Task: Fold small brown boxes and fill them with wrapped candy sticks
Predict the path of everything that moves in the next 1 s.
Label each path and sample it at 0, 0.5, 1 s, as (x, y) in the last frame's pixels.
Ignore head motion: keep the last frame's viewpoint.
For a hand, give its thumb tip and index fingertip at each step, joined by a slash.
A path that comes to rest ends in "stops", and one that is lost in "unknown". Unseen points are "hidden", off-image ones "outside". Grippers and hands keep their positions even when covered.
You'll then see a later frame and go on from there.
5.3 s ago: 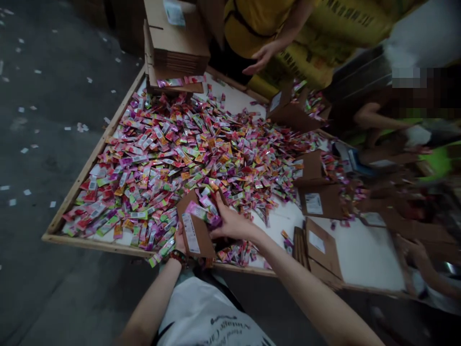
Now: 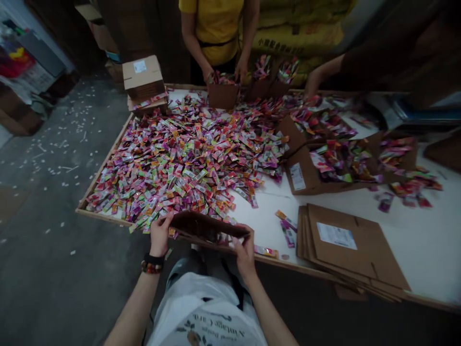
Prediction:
left hand: (174, 212)/(175, 214) (193, 214)/(192, 217) (200, 239)/(206, 210)
right hand: (233, 238)/(236, 225) (222, 240)/(219, 215) (210, 255)/(205, 228)

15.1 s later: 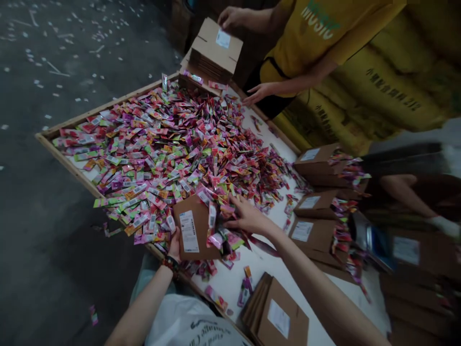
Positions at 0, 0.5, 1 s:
handful of wrapped candy sticks: (225, 217) (221, 219) (215, 231)
right hand: (222, 221)/(223, 198) (220, 228)/(214, 224) (221, 239)/(207, 238)

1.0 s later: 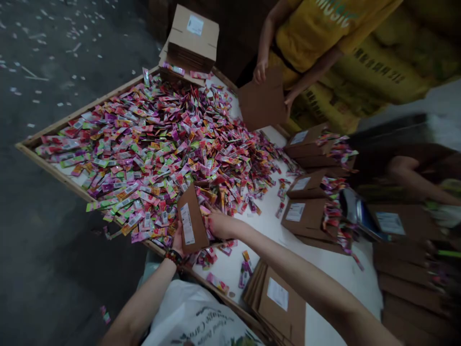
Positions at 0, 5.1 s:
small brown cardboard box: (193, 221) (322, 219)
small brown cardboard box: (282, 303) (239, 302)
left hand: (182, 223)/(195, 223) (243, 272)/(232, 267)
right hand: (213, 228)/(200, 229) (267, 310)/(270, 294)

